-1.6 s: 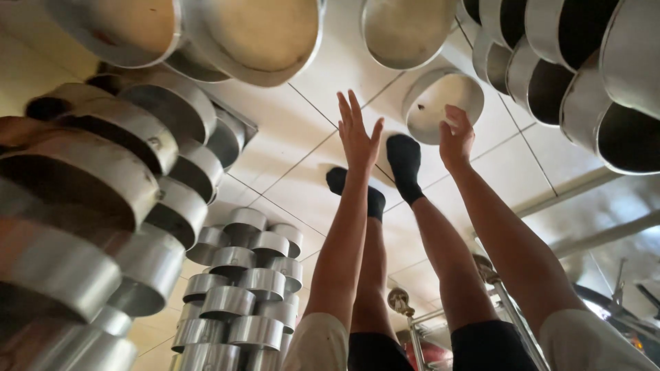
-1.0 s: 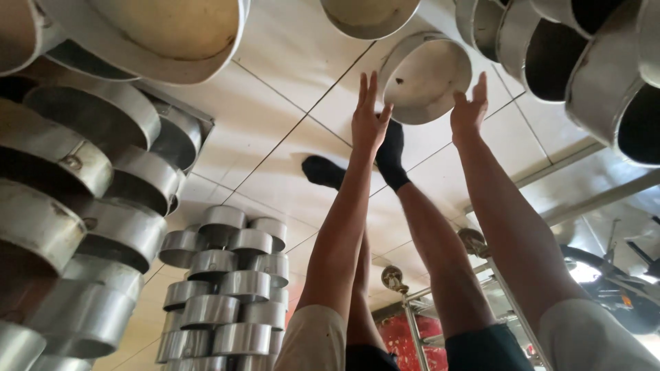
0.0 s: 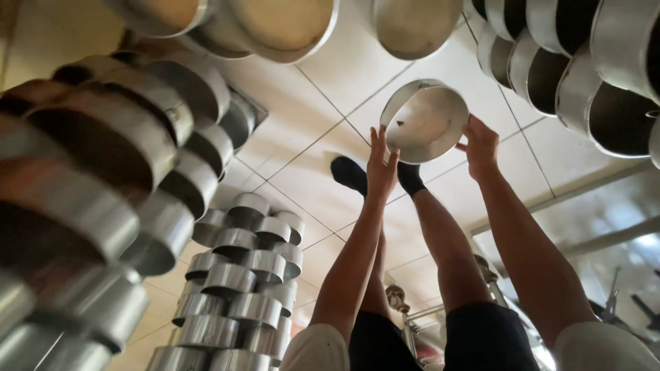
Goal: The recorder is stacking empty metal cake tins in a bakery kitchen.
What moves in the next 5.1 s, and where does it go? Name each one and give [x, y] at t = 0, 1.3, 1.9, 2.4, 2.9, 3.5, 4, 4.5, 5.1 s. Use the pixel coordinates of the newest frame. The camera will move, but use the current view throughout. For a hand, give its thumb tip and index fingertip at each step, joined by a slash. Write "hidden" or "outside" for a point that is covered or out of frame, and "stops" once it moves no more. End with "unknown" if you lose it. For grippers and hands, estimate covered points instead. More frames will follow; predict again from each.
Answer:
round metal cake tin with a dark spot: [425, 122] [117, 139] [162, 83] [199, 61] [240, 131] stops
round metal cake tin with a dull beige base: [415, 19] [415, 19] [415, 19] [415, 19] [415, 19] [415, 19] [415, 19] [428, 86] [419, 123]
left hand: [397, 150]/[381, 124] [164, 118]/[142, 104] [166, 73]/[126, 59] [172, 78]/[141, 65] [202, 150]/[164, 139] [374, 176]/[367, 165] [384, 114]/[379, 100] [399, 105]/[382, 80] [388, 135]/[377, 117]
right hand: [465, 127]/[463, 113] [246, 83]/[237, 35] [240, 80]/[251, 44] [250, 85]/[262, 46] [336, 134]/[353, 101] [433, 164]/[449, 152] [450, 126]/[463, 119] [434, 119]/[452, 107] [430, 150]/[447, 132]

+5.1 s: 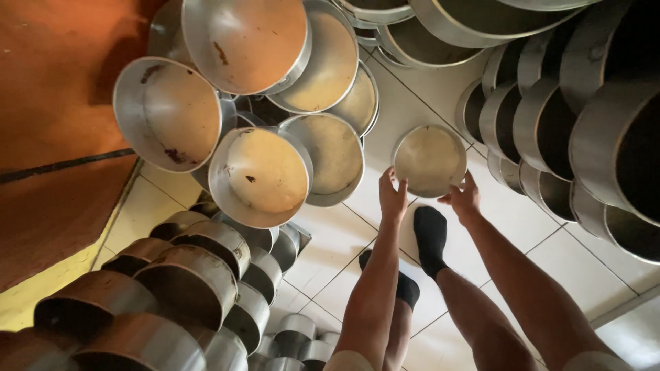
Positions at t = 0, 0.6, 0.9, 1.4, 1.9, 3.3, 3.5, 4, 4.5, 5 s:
round metal cake tin with a dull beige base: [429, 162] [431, 239] [440, 281] [445, 314] [380, 218] [340, 148] [341, 146] [348, 129] [350, 120] [345, 101]
left hand: [406, 179]/[392, 166] [411, 233]/[385, 215] [418, 259]/[388, 236] [429, 289]/[390, 263] [391, 245]/[353, 220] [366, 217]/[336, 196] [365, 218]/[335, 196] [336, 241]/[325, 235] [305, 251]/[287, 244] [313, 243]/[298, 242]
right hand: [449, 184]/[461, 165] [461, 236]/[462, 212] [475, 256]/[475, 228] [487, 268]/[486, 237] [432, 206]/[435, 178] [384, 180]/[394, 145] [384, 180]/[393, 145] [386, 175]/[399, 139] [386, 172]/[400, 135] [401, 180]/[400, 171]

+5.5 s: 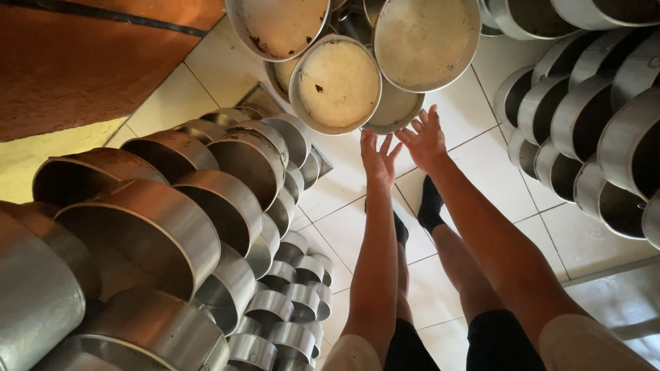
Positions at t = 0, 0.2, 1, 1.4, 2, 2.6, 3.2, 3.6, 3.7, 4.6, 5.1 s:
left hand: [369, 131]/[369, 124] [370, 130]/[365, 124] [361, 139]/[355, 134] [332, 136]/[312, 132] [340, 160]/[326, 159] [339, 146]/[337, 147] [326, 100]/[328, 99] [333, 96]/[341, 88] [333, 95]/[344, 88] [331, 90]/[335, 80] [327, 89]/[325, 79]
right hand: [436, 107]/[414, 108] [434, 105]/[414, 106] [435, 104]/[420, 103] [461, 81]/[459, 68] [448, 128]/[454, 121] [438, 136]/[439, 134] [428, 39]/[433, 43] [424, 32]/[422, 40] [425, 31]/[420, 41] [417, 24]/[413, 31] [413, 25]/[410, 33]

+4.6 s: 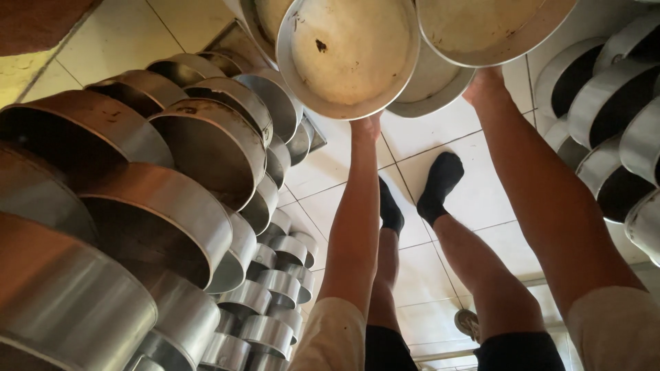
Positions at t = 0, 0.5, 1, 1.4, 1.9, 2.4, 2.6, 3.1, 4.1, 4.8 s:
left hand: [356, 88]/[358, 74] [352, 88]/[348, 72] [349, 91]/[342, 76] [384, 143]/[359, 128] [372, 284]/[349, 254] outside/[300, 349] outside/[290, 367] outside outside outside
right hand: [483, 22]/[467, 28] [476, 22]/[462, 29] [480, 26]/[458, 36] [496, 77]/[473, 79] [477, 250]/[466, 243] [502, 337]/[493, 322] [511, 364]/[504, 348] outside [513, 360]/[502, 341] [392, 337]/[385, 314]

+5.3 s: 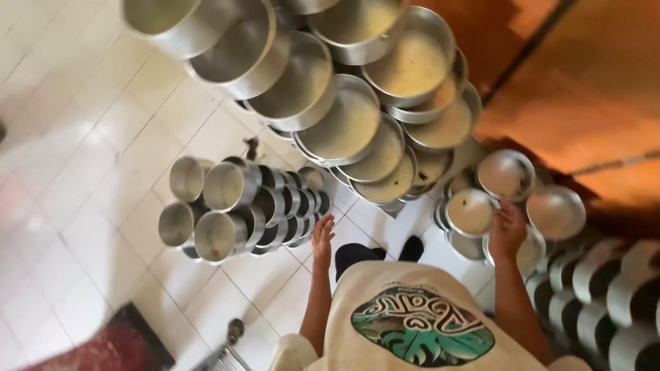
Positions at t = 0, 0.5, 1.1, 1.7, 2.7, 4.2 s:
deep metal cake tin with a pale base: [177, 14] [177, 14] [177, 14] [177, 14] [177, 14] [209, 44]
left hand: [328, 222]/[331, 216] [322, 241]/[321, 228] [286, 255]/[286, 237] [268, 267]/[271, 244] [150, 178]/[170, 152] [147, 59]/[164, 50]
right hand: [497, 212]/[502, 202] [504, 172]/[506, 158] [455, 176]/[457, 165] [446, 178]/[444, 169] [318, 124]/[311, 97] [226, 59]/[243, 19]

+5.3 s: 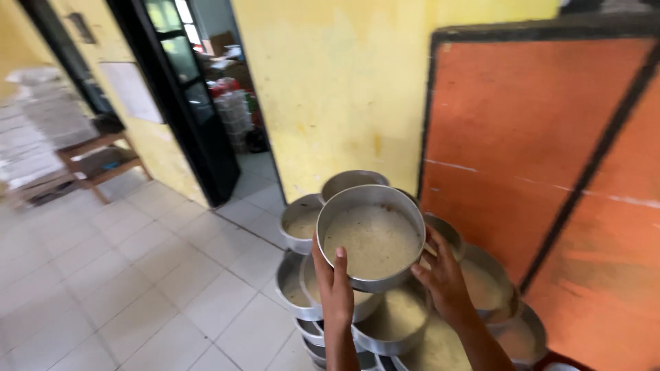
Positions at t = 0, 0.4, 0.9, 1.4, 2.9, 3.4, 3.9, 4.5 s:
deep metal cake tin with a pale base: [370, 236] [507, 250] outside outside outside outside outside outside
left hand: [340, 248]/[319, 228] [451, 257]/[433, 230] [594, 300]/[582, 281] [646, 322]/[637, 298] outside outside outside [659, 351]/[640, 340]
right hand: [417, 264]/[425, 227] [564, 289]/[569, 261] outside outside outside outside outside outside

